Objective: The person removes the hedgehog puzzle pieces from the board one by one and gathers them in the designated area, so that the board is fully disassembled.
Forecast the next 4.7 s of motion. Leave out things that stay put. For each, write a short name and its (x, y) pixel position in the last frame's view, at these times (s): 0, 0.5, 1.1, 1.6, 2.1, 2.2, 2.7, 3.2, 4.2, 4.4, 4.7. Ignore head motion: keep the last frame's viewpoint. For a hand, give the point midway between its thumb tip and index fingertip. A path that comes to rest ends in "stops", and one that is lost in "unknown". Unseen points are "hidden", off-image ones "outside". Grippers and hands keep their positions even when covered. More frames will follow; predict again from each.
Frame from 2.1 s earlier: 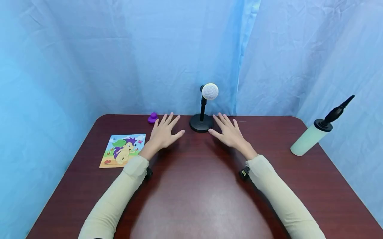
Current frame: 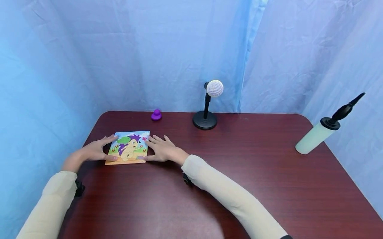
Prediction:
hedgehog puzzle board: (128, 147) (144, 147) (173, 146) (192, 146) (205, 146) (207, 146) (214, 146) stops
blue and green corner puzzle piece: (120, 137) (135, 137) (162, 136) (180, 136) (193, 136) (195, 136) (201, 136) stops
purple and green edge puzzle piece: (132, 137) (146, 137) (173, 135) (191, 136) (204, 136) (206, 136) (212, 136) stops
left hand: (123, 147) (136, 149) (163, 147) (182, 147) (196, 146) unknown
right hand: (148, 149) (162, 149) (191, 148) (210, 149) (223, 149) (225, 149) (232, 150) stops

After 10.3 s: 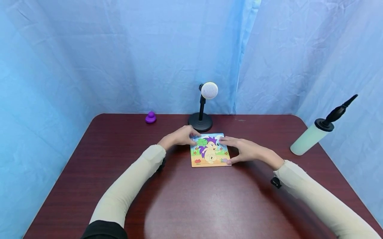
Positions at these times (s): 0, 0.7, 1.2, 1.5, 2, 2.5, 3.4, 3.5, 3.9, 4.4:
blue and green corner puzzle piece: (197, 139) (197, 139) (197, 139) (197, 138) (194, 137) (170, 139) (133, 143) stops
left hand: (202, 140) (203, 140) (202, 140) (202, 140) (198, 138) (174, 138) (138, 142) stops

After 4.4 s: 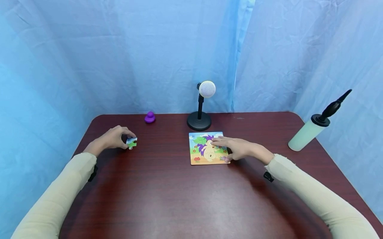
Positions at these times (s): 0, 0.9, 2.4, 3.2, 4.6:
left hand: (137, 142) (171, 136) (209, 138) stops

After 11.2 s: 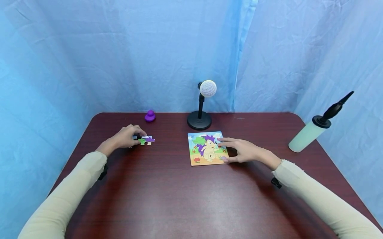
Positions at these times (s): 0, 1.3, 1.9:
left hand: (147, 139) (157, 137) (194, 140)

